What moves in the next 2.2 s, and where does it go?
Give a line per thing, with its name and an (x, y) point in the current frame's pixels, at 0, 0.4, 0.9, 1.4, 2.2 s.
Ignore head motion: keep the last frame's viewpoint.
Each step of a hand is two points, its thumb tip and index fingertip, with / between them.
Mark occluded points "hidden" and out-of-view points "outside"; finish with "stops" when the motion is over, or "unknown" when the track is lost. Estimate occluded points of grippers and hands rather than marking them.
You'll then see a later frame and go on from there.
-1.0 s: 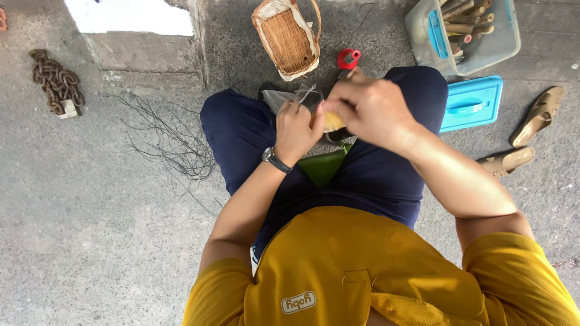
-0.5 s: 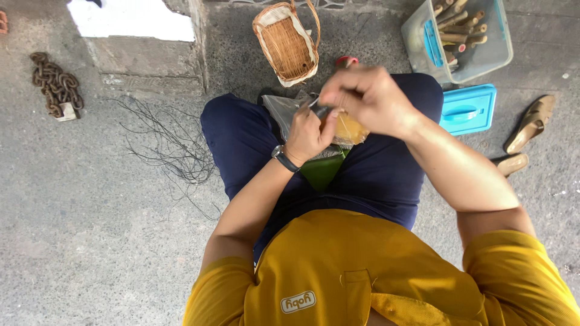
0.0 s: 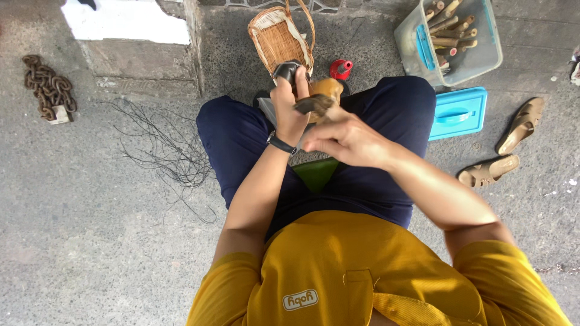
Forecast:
black shoe with tan sole: (308, 86) (242, 86) (275, 85) (272, 94) (267, 95)
wooden-handled awl: (321, 108) (254, 138) (281, 125) (292, 127) (313, 115)
left hand: (303, 67)/(307, 80) (224, 57)/(228, 79) (264, 64)/(260, 68) (256, 68)/(253, 80) (247, 67)/(248, 76)
right hand: (303, 144)/(298, 146) (258, 132)/(252, 139) (289, 113)/(283, 119) (301, 112)/(296, 122) (315, 104)/(319, 106)

